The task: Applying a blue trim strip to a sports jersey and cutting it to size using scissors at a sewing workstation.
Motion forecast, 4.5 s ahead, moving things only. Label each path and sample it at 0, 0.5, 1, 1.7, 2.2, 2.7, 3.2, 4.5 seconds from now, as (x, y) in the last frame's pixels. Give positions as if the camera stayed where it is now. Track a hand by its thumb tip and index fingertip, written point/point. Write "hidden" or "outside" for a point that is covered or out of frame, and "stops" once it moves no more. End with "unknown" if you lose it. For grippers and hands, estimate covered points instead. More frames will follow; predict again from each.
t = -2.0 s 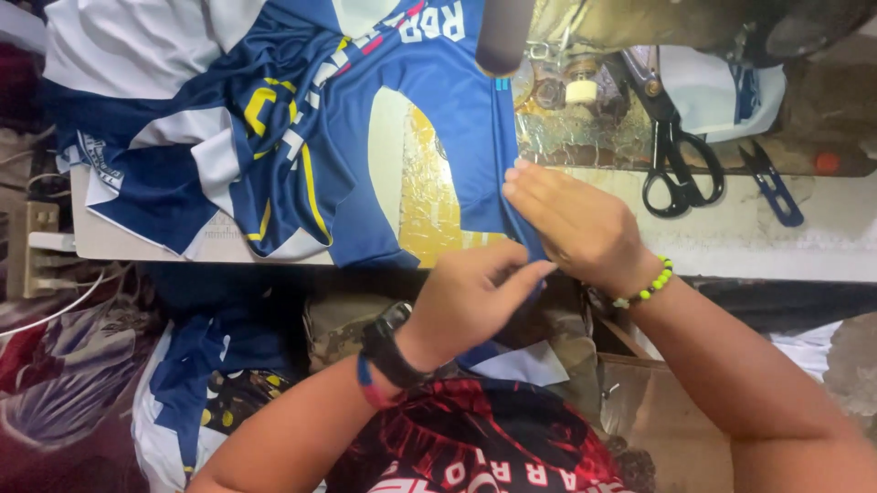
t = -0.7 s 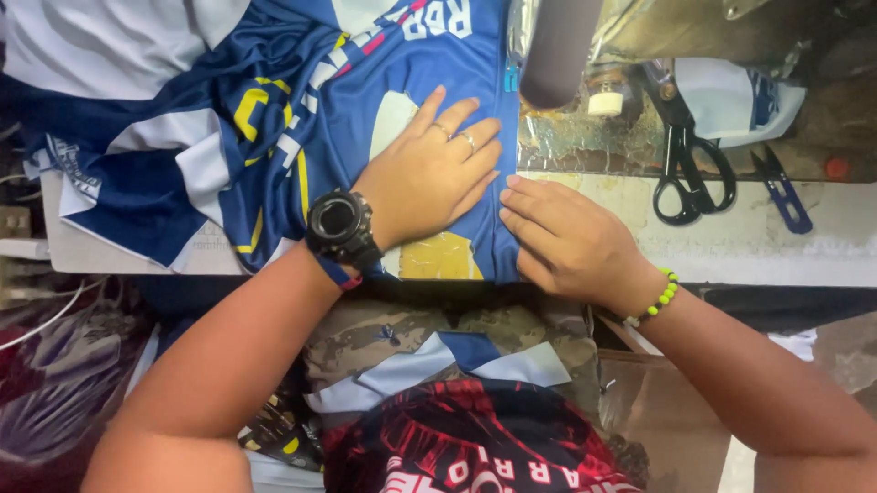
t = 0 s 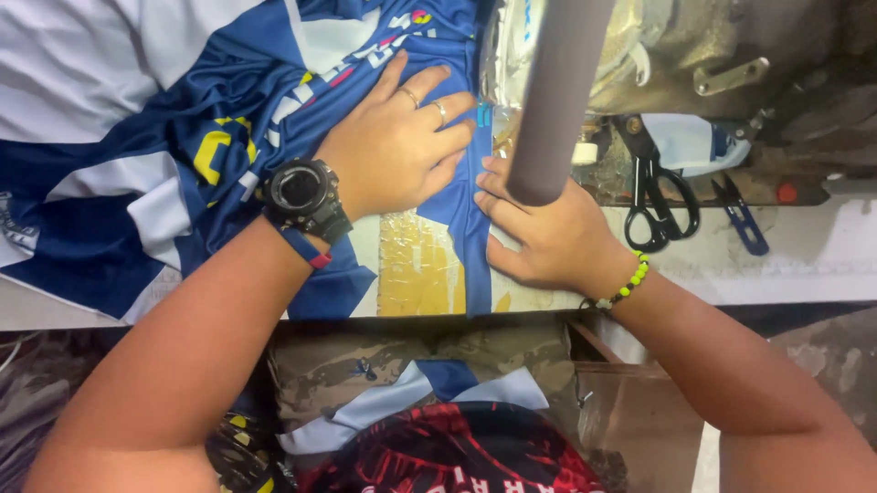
blue and white sports jersey: (233, 123) (206, 120) (186, 169) (186, 169) (186, 169) (207, 172) (215, 159) (203, 121)
blue trim strip: (477, 240) (478, 227) (478, 240) (468, 312) (479, 295) (558, 246) (485, 271) (475, 240)
left hand: (458, 152)/(463, 136) (432, 146)/(448, 136) (444, 344)/(459, 345) (454, 333)/(468, 340) (479, 305)/(487, 319) (497, 318)/(505, 263) (475, 328)/(475, 285) (457, 145)/(474, 102)
right hand: (485, 232)/(480, 200) (491, 203)/(475, 171) (489, 316)/(503, 334) (448, 473)/(497, 460) outside/(499, 484) (579, 178)/(568, 166) (499, 269)/(476, 247) (495, 246)/(480, 222)

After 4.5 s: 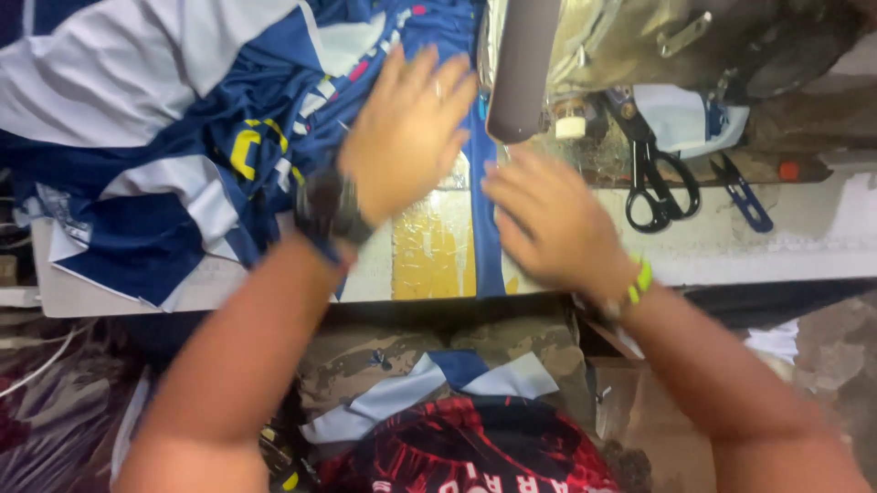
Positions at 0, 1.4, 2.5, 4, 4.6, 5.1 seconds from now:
blue and white sports jersey: (240, 116) (245, 144) (252, 134) (249, 105) (247, 118) (231, 126)
blue trim strip: (484, 219) (538, 221) (493, 237) (488, 218) (485, 210) (486, 187)
left hand: (464, 131)/(477, 92) (487, 210)/(489, 175) (471, 209)/(481, 171) (495, 151)/(491, 117) (490, 131)/(467, 93) (493, 193)/(481, 210)
right hand: (503, 224)/(488, 203) (550, 177)/(535, 170) (493, 223)/(474, 213) (555, 197)/(546, 179) (750, 190)/(821, 173) (635, 192)/(654, 158)

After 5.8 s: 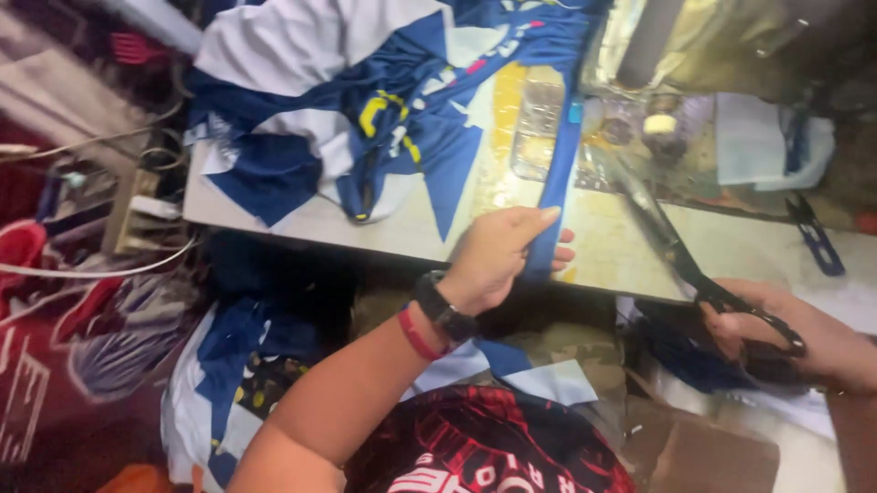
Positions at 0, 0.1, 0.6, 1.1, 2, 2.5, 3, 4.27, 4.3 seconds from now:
blue trim strip: (554, 199) (554, 202) (567, 149) (570, 150) hidden hidden hidden hidden hidden
blue and white trim strip: (496, 359) (496, 359) (496, 359) (496, 359) (496, 359) (497, 363) (644, 358) (554, 281) (555, 280)
large black-handled scissors: (692, 271) (701, 280) (751, 257) (713, 182) stops
left hand: (553, 210)/(562, 227) (557, 216)/(559, 230) (571, 253)/(552, 254) (551, 200)/(553, 180) (564, 129)/(559, 121) (486, 383)/(478, 363) (526, 401)/(529, 391) (504, 295)/(495, 283) (500, 291)/(492, 280)
right hand: (716, 312)/(727, 341) (722, 322)/(731, 335) (722, 282)/(779, 291) (741, 218)/(768, 210) (757, 227)/(769, 226) (567, 376)/(564, 369) (676, 328)/(686, 349) (619, 261)/(636, 261) (615, 264)/(625, 257)

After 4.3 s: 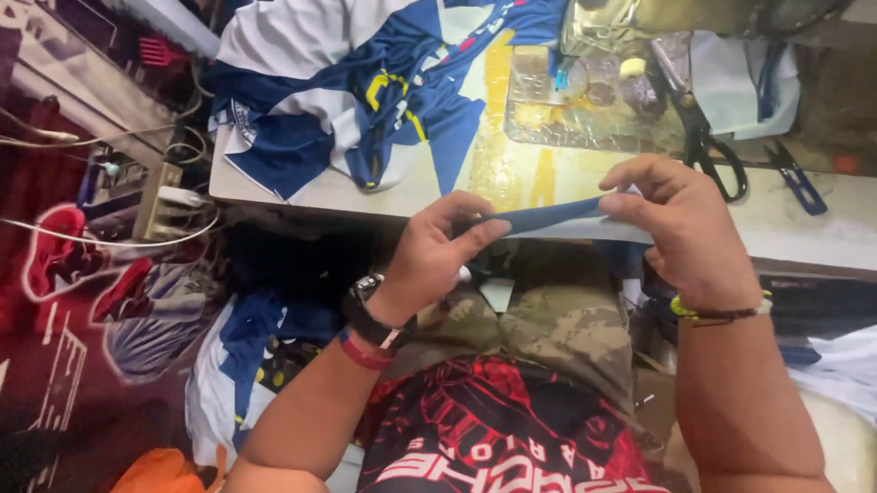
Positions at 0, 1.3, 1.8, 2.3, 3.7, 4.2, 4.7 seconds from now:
blue and white trim strip: (551, 219) (539, 275) (517, 266) (513, 228) (513, 246) (490, 253) (523, 213)
left hand: (502, 227)/(494, 219) (566, 287)/(555, 229) (512, 247)/(518, 230) (515, 233)/(505, 221) (531, 270)/(527, 220) (508, 220)/(517, 211) (534, 192)/(537, 190)
right hand: (604, 197)/(612, 192) (580, 247)/(571, 244) (564, 253)/(555, 249) (554, 219)/(550, 210) (553, 248)/(573, 220) (578, 319)/(568, 303) (502, 239)/(505, 207)

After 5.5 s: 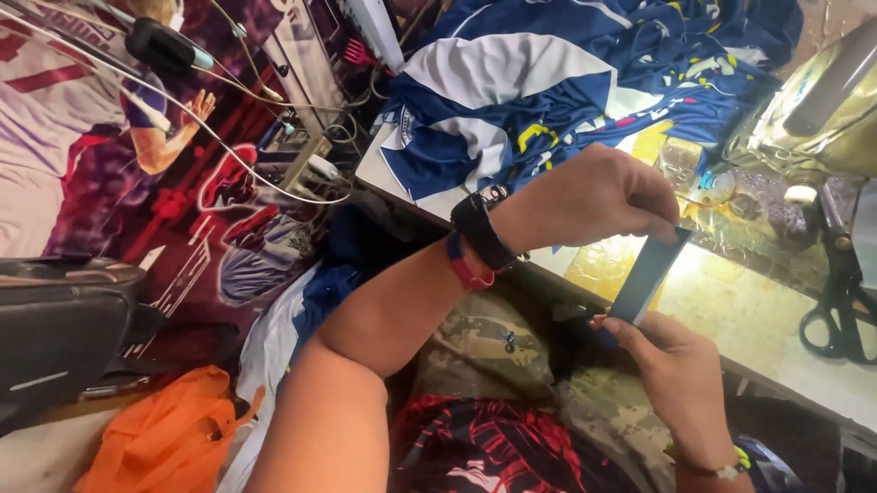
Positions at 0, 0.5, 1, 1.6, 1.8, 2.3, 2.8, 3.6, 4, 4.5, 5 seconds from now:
blue and white trim strip: (641, 285) (650, 280) (660, 264) (660, 284) (661, 285) (647, 273) (662, 259) (643, 265) (653, 255) (719, 332) (659, 271)
left hand: (672, 234)/(676, 231) (685, 223)/(679, 219) (703, 208)/(654, 204) (708, 232)/(692, 229) (706, 238)/(689, 234) (685, 219)/(663, 223) (692, 198)/(650, 206) (685, 207)/(670, 213) (696, 195)/(677, 195) (707, 307)/(672, 309) (700, 214)/(670, 214)
right hand: (609, 325)/(602, 322) (607, 314)/(624, 328) (633, 319)/(657, 297) (615, 320)/(622, 321) (609, 323)/(619, 320) (617, 328)/(613, 322) (636, 334)/(646, 316) (622, 324)/(663, 344) (615, 323)/(655, 325) (640, 323)/(681, 305) (620, 318)/(613, 312)

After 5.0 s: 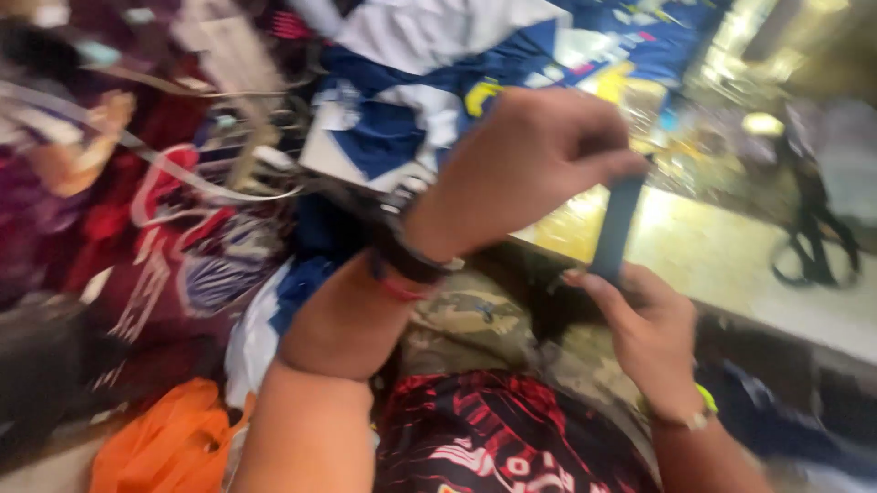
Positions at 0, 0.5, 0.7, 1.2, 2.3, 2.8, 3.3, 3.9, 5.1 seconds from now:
blue and white trim strip: (617, 226) (611, 209) (611, 207) (624, 227) (638, 205) (635, 209) stops
left hand: (646, 161)/(616, 165) (645, 129)/(627, 134) (647, 133)/(626, 134) (663, 173)/(648, 172) (663, 142)/(656, 146) (658, 154)/(651, 156) stops
right hand: (586, 277)/(580, 272) (589, 278)/(585, 267) (586, 280)/(615, 277) (588, 281)/(626, 293) (634, 264)/(619, 256) stops

